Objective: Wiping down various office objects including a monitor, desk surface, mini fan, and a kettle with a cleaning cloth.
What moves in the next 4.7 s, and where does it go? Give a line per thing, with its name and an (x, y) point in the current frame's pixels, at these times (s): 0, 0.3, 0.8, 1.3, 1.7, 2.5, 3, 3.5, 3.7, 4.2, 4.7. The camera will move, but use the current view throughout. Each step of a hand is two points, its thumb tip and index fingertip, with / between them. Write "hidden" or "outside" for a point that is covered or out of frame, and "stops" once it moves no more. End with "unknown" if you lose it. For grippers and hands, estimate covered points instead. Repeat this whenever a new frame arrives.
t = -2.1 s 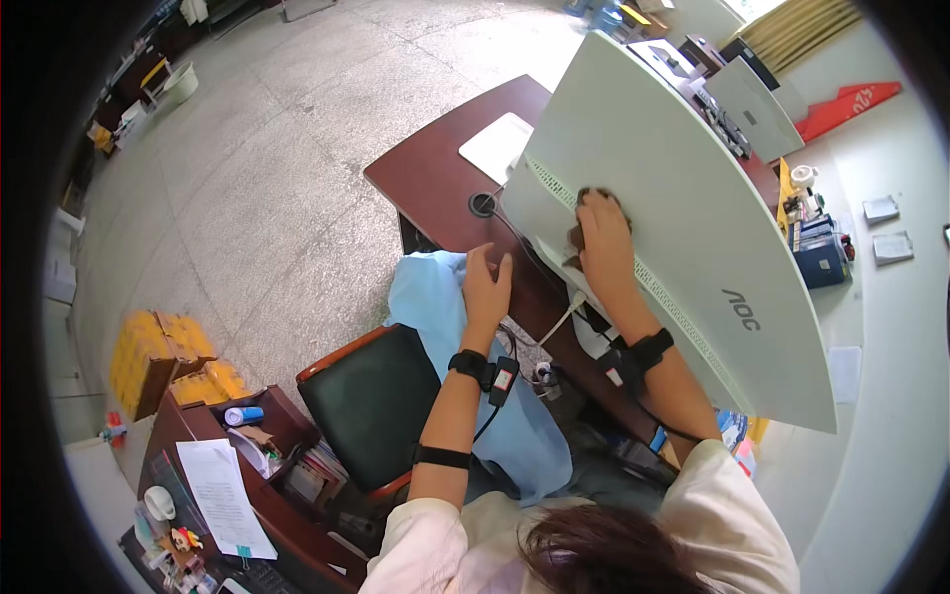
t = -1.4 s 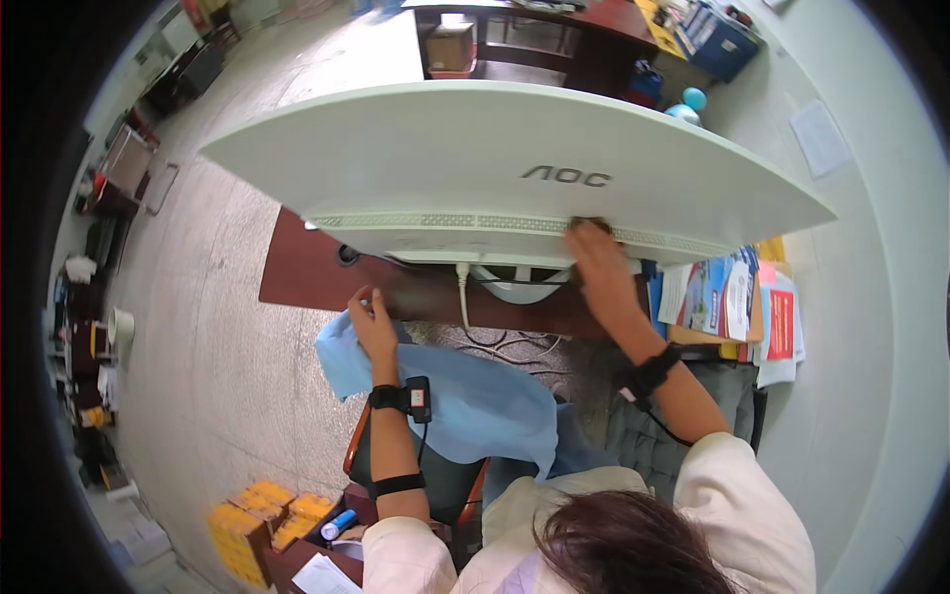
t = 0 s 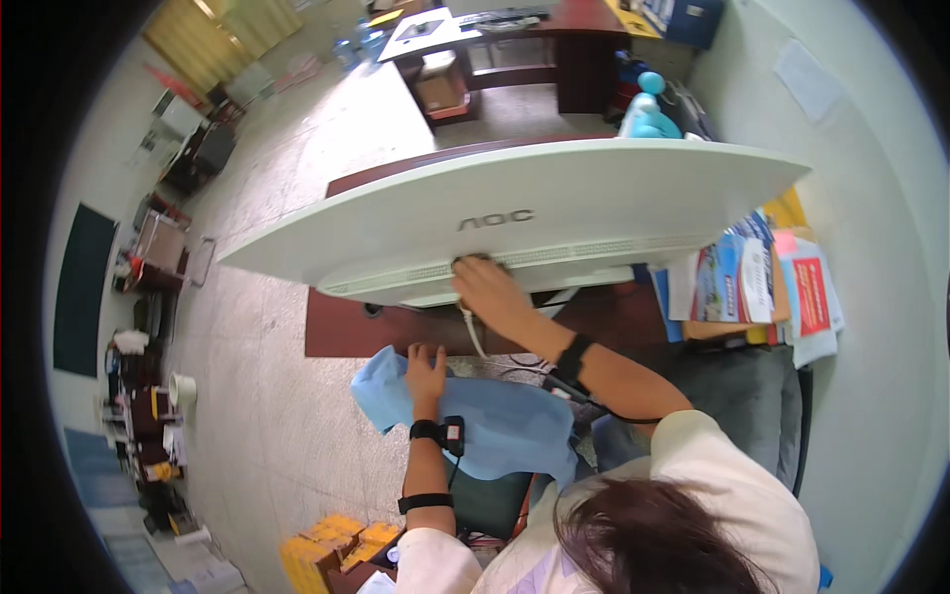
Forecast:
brown cleaning cloth: (475, 267) (665, 265) (719, 300) (678, 312) (562, 331) (714, 514) (747, 540) (849, 501) (835, 444) (848, 457) (812, 552)
left hand: (440, 348)/(433, 350) (442, 352)/(435, 353) (459, 368)/(455, 364) (473, 377)/(468, 372) (475, 382)/(470, 378) (699, 383)/(702, 382) (787, 387)/(786, 386) (834, 390)/(833, 391) (826, 388)/(825, 388) (822, 385)/(820, 385) (796, 374)/(794, 374)
right hand: (465, 299)/(460, 283) (680, 269)/(676, 255) (720, 300)/(728, 288) (666, 314)/(677, 293) (567, 354)/(559, 330) (708, 519)/(720, 512) (743, 540)/(754, 541) (843, 492)/(852, 501) (827, 447)/(840, 441) (846, 451)/(854, 446) (817, 549)/(813, 557)

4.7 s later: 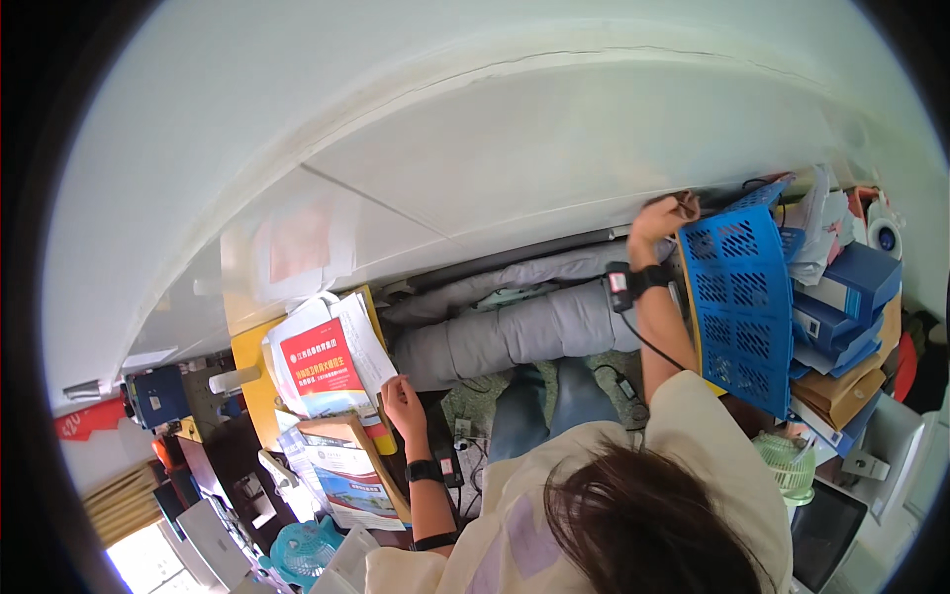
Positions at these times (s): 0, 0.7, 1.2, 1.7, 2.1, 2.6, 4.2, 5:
brown cleaning cloth: (680, 205) (566, 228) (714, 177) (702, 169) (757, 124) (599, 60) (356, 264) (567, 359)
left hand: (403, 380)/(404, 377) (426, 342)/(427, 339) (453, 326)/(454, 323) (437, 341)/(439, 337) (426, 337)/(426, 334) (409, 378)/(410, 376) (393, 413)/(391, 410) (529, 350)/(535, 332)
right hand: (676, 196)/(690, 195) (565, 217)/(575, 208) (705, 172)/(734, 160) (705, 173)/(721, 153) (762, 128)/(788, 110) (567, 60)/(582, 40) (333, 216)/(332, 198) (568, 334)/(558, 325)

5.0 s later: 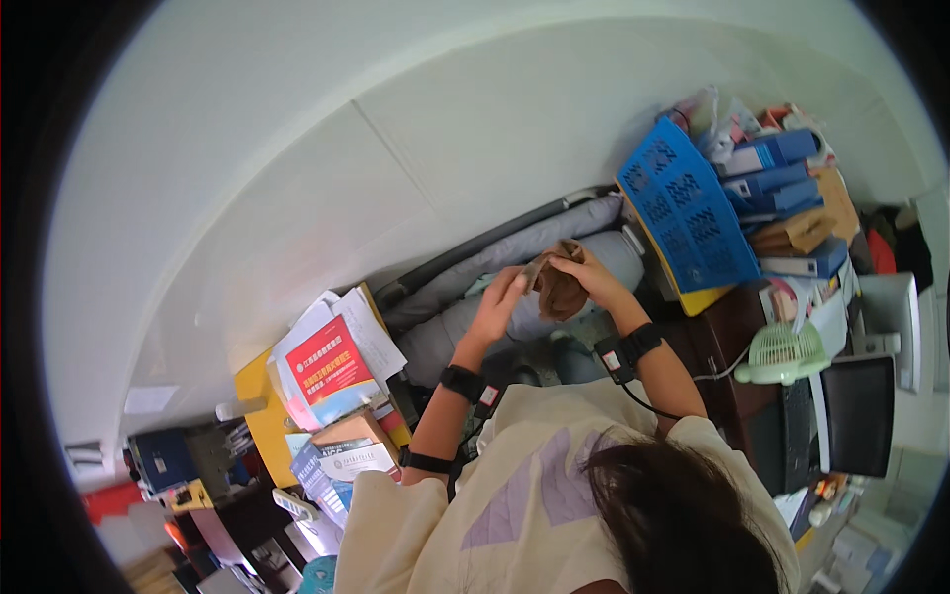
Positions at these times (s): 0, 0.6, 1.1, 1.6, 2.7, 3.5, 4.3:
brown cleaning cloth: (558, 282) (650, 341) (693, 336) (713, 291) (711, 294) (768, 444) (753, 426)
left hand: (524, 280)/(526, 267) (640, 364)/(645, 351) (678, 343)/(677, 336) (618, 340)/(618, 341) (617, 338)/(618, 340) (658, 423)/(657, 420) (801, 416)/(808, 416)
right hand: (553, 256)/(544, 257) (666, 337)/(655, 323) (697, 340)/(709, 328) (707, 277)/(712, 271) (702, 315)/(721, 308) (758, 439)/(768, 448) (740, 441)/(762, 426)

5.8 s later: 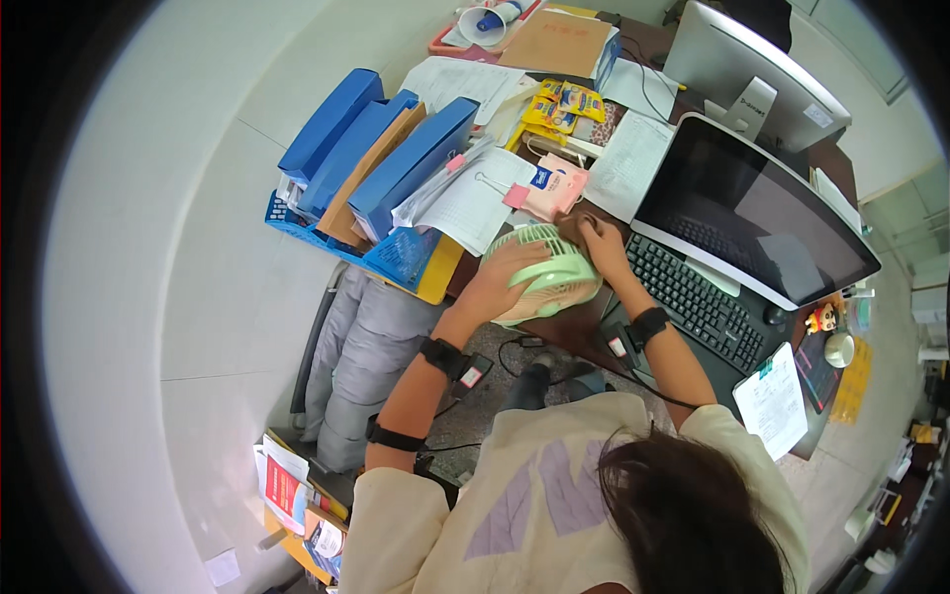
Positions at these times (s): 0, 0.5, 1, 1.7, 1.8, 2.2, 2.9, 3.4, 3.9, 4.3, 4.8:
brown cleaning cloth: (577, 229) (557, 217) (567, 267) (569, 259) (556, 274) (498, 247) (492, 252) (551, 260) (570, 287) (553, 251) (575, 269)
green mini fan: (543, 273) (544, 282) (529, 286) (538, 308) (535, 313) (526, 319) (497, 317) (504, 298) (516, 283) (505, 278) (522, 274)
left hand: (530, 277)/(541, 257) (513, 288)/(533, 274) (510, 281)/(474, 238) (507, 282)/(474, 252) (503, 288)/(472, 275) (504, 299)/(508, 288) (480, 277)/(473, 272) (473, 272)/(476, 256) (460, 258)/(464, 257) (470, 259)/(472, 254) (486, 237)/(478, 250)
right hand: (577, 225)/(573, 221) (545, 231)/(535, 231) (573, 275)/(565, 255) (565, 252)/(553, 249) (552, 270)/(538, 256) (490, 247)/(494, 254) (493, 242)/(487, 241) (558, 250)/(548, 247) (578, 276)/(565, 271) (549, 273)/(558, 250) (572, 268)/(575, 257)

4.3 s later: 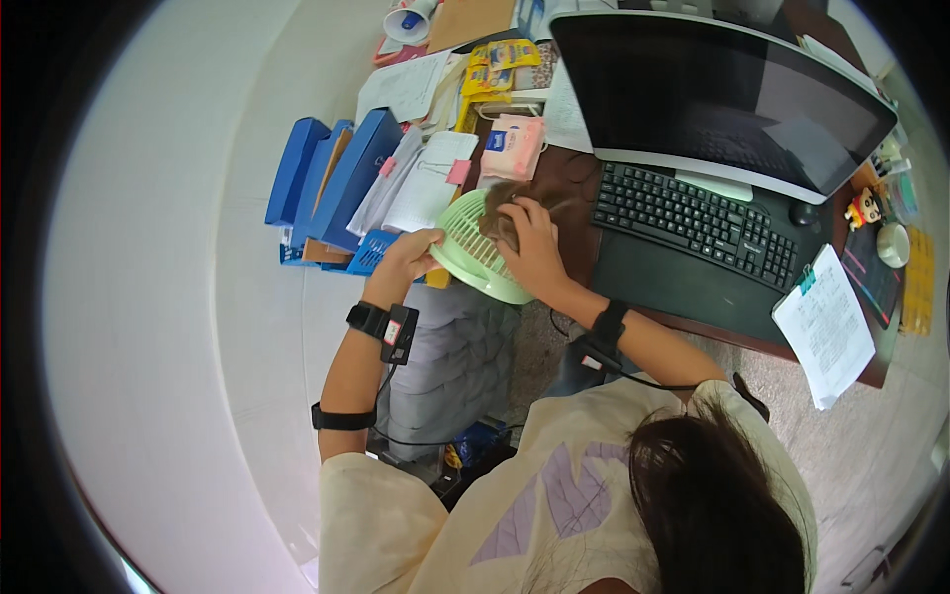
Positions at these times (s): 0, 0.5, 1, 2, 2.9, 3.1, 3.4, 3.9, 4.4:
brown cleaning cloth: (512, 208) (558, 218) (596, 237) (766, 60) (832, 198) (851, 163) (689, 79) (865, 151) (677, 143)
left hand: (445, 238)/(451, 233) (453, 214)/(457, 227) (506, 146)/(491, 138) (559, 33)/(572, 35) (520, 31)/(546, 24) (515, 34)/(537, 29) (536, 33)/(558, 28) (543, 31)/(559, 27) (547, 37)/(562, 33)
right hand: (514, 231)/(517, 205) (552, 218)/(557, 205) (597, 232)/(602, 215) (747, 61)/(755, 31) (845, 205)/(846, 203) (860, 167)/(873, 176) (672, 67)/(685, 65) (859, 129)/(869, 142) (653, 153)/(650, 141)

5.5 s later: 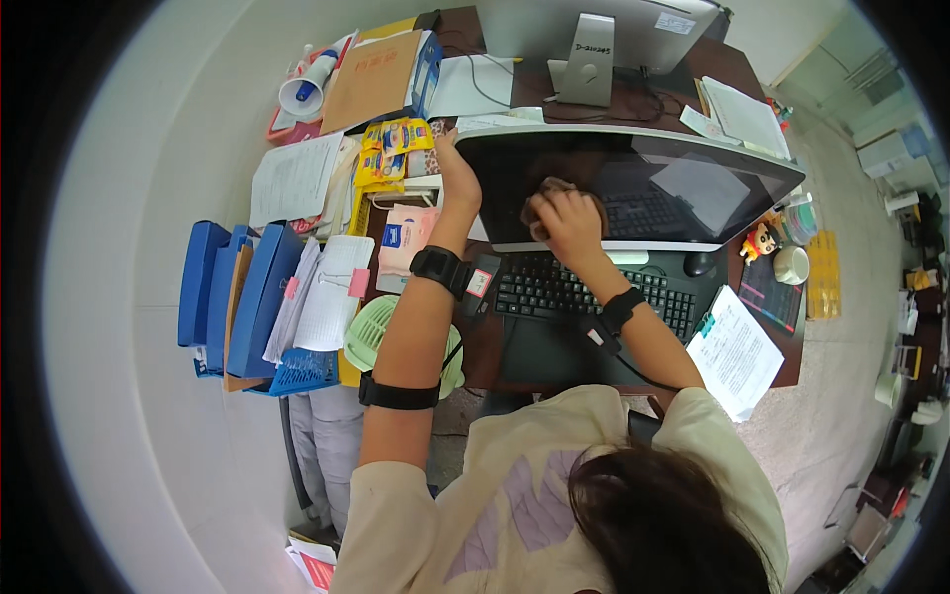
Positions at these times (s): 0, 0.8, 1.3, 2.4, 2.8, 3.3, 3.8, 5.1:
brown cleaning cloth: (552, 206) (519, 204) (649, 248) (679, 351) (664, 355) (667, 296) (689, 319) (647, 372)
black keyboard: (594, 296) (594, 296) (594, 296) (597, 294) (597, 290) (612, 271) (628, 278) (609, 277)
left hand: (452, 134)/(458, 124) (446, 135)/(460, 126) (449, 136)/(449, 123) (497, 259)/(480, 273) (511, 250)/(512, 266) (502, 220)/(520, 227) (520, 234)/(538, 234) (494, 237)/(507, 243)
right hand: (535, 230)/(531, 218) (500, 226)/(490, 212) (647, 251)/(654, 235) (686, 352)/(702, 336) (661, 369)/(680, 346) (644, 309)/(657, 292) (665, 322)/(666, 304) (653, 382)/(654, 360)

